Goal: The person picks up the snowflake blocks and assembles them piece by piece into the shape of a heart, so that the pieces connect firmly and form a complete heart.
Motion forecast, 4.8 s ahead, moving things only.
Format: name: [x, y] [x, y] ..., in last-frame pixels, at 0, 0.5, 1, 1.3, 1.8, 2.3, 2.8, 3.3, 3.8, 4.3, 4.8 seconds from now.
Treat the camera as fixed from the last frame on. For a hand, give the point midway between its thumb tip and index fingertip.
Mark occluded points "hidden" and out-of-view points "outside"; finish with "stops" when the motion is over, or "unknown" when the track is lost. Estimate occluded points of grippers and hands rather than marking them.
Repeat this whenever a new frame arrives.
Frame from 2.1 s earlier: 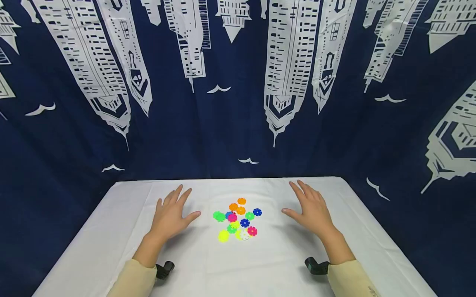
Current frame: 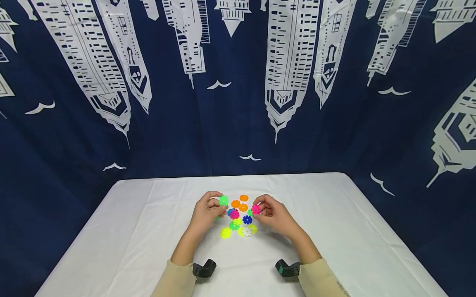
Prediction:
green snowflake block: [223, 200] [236, 194] [245, 194] [247, 198] [247, 198] [248, 197] [246, 198] [248, 195] [238, 189] stops
pink snowflake block: [256, 210] [261, 185] [259, 189] [259, 191] [260, 192] [258, 192] [253, 194] [258, 190] [248, 190] stops
left hand: [231, 201] [241, 190] [249, 193] [252, 195] [251, 194] [252, 194] [250, 194] [253, 192] [244, 187] stops
right hand: [259, 210] [265, 183] [264, 188] [264, 189] [264, 191] [262, 192] [258, 195] [260, 192] [258, 193] [251, 227] [252, 231]

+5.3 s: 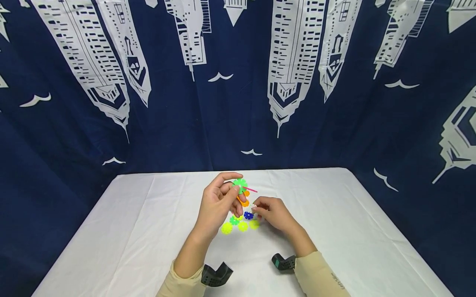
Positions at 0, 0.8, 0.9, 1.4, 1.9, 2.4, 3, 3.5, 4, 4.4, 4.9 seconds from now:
green snowflake block: [240, 186] [244, 191] [247, 192] [250, 194] [252, 195] [252, 197] [254, 197] [243, 188] [246, 190] [239, 195] [236, 195]
pink snowflake block: [251, 190] [252, 199] [253, 200] [256, 204] [259, 205] [258, 207] [263, 204] [254, 184] [257, 188] [251, 192] [247, 190]
white snowflake block: [254, 207] [266, 182] [264, 182] [261, 186] [258, 186] [255, 187] [258, 186] [239, 179] [244, 179] [238, 187] [234, 190]
left hand: [247, 183] [250, 188] [252, 189] [254, 191] [255, 193] [255, 195] [259, 195] [248, 186] [255, 188] [260, 192] [256, 191]
right hand: [257, 210] [271, 181] [270, 183] [266, 186] [266, 187] [263, 189] [265, 186] [268, 183] [269, 188] [262, 192] [259, 192]

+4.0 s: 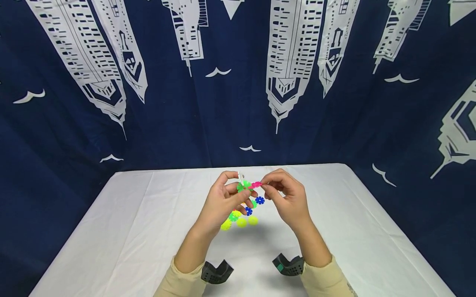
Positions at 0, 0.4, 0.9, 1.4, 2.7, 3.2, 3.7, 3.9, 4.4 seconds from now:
green snowflake block: [244, 187] [237, 192] [235, 192] [232, 192] [234, 193] stops
pink snowflake block: [256, 185] [250, 189] [246, 187] [243, 186] [245, 188] [245, 188] stops
white snowflake block: [241, 177] [235, 185] [231, 187] [229, 186] [231, 188] stops
yellow snowflake block: [253, 220] [253, 220] [253, 220] [253, 220] [254, 219] [259, 194] [266, 180] [266, 181] [260, 183]
right hand: [267, 185] [261, 189] [257, 189] [259, 211] [258, 219] [262, 196] [272, 177] [271, 178] [265, 182]

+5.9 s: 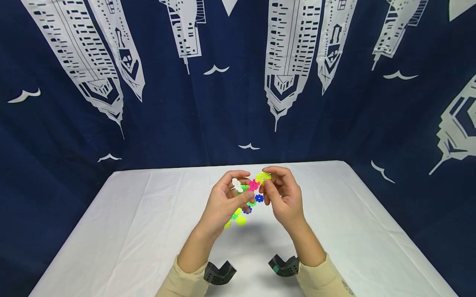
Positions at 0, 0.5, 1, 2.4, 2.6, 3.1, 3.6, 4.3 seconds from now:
green snowflake block: [245, 191] [242, 198] [239, 199] [235, 196] [235, 196] [237, 197] [241, 199] [245, 203]
pink snowflake block: [253, 185] [250, 191] [242, 187] [236, 184] [236, 184] [238, 184] [242, 185] hidden
white snowflake block: [237, 185] [234, 195] [227, 191] hidden hidden hidden hidden hidden
yellow snowflake block: [263, 177] [255, 183] [245, 177] [237, 174] [236, 174] [238, 176] [243, 177] [247, 181]
dark blue snowflake block: [247, 210] [247, 210] [247, 210] [249, 212] [251, 211] [259, 182] [265, 176] [264, 180]
left hand: [257, 184] [259, 185] [250, 180] [243, 175] [243, 176] [245, 177] [251, 178] [255, 181]
right hand: [269, 177] [263, 179] [257, 183] [253, 213] [254, 212] [261, 181] [269, 174] [270, 181]

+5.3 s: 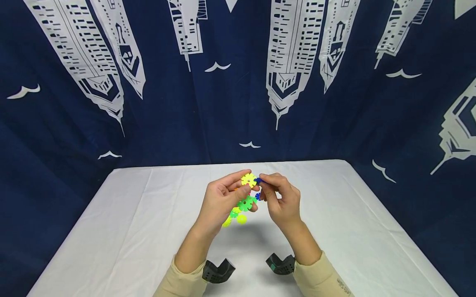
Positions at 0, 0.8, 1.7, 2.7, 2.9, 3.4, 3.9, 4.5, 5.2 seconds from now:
yellow snowflake block: [248, 181] [247, 181] [239, 187] [230, 182] [230, 183] [231, 185] [234, 187] stops
dark blue snowflake block: [258, 181] [259, 181] [252, 187] [241, 178] [241, 179] [243, 181] [246, 184] stops
yellow snowflake block: [242, 219] [242, 219] [242, 219] [242, 219] [242, 219] [242, 219] [244, 220] [254, 199] [268, 178]
left hand: [258, 180] [255, 181] [257, 187] [248, 181] [248, 181] [252, 181] [255, 185] stops
right hand: [265, 180] [263, 179] [259, 185] [252, 194] [246, 204] [245, 220] [247, 220] [254, 196] [271, 177]

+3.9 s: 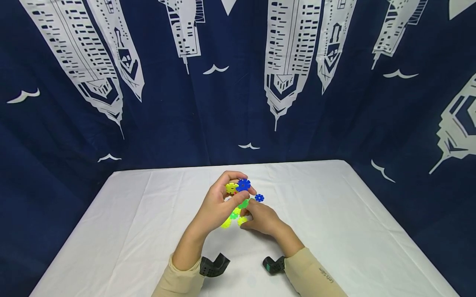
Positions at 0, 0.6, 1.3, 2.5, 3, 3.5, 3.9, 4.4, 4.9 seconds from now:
green snowflake block: [242, 202] [241, 202] [244, 201] [247, 207] [247, 205] [249, 207] [245, 217] [243, 214] [240, 212]
white snowflake block: hidden hidden hidden hidden [238, 211] [239, 214] [234, 221] [234, 219] [231, 218]
yellow snowflake block: [232, 188] [230, 187] [232, 189] [236, 191] [234, 191] [232, 194] [231, 197] [225, 194] [222, 192]
dark blue snowflake block: [244, 185] [242, 184] [243, 186] [247, 188] [246, 188] [243, 190] [240, 194] [233, 190] [230, 190]
yellow snowflake block: [242, 221] [252, 200] [265, 179] [258, 184] [256, 182] [252, 183] [249, 185] [241, 183] [237, 181]
right hand: [246, 221] [253, 197] [270, 178] [262, 182] [264, 180] [261, 181] [259, 180] [251, 189] [258, 200]

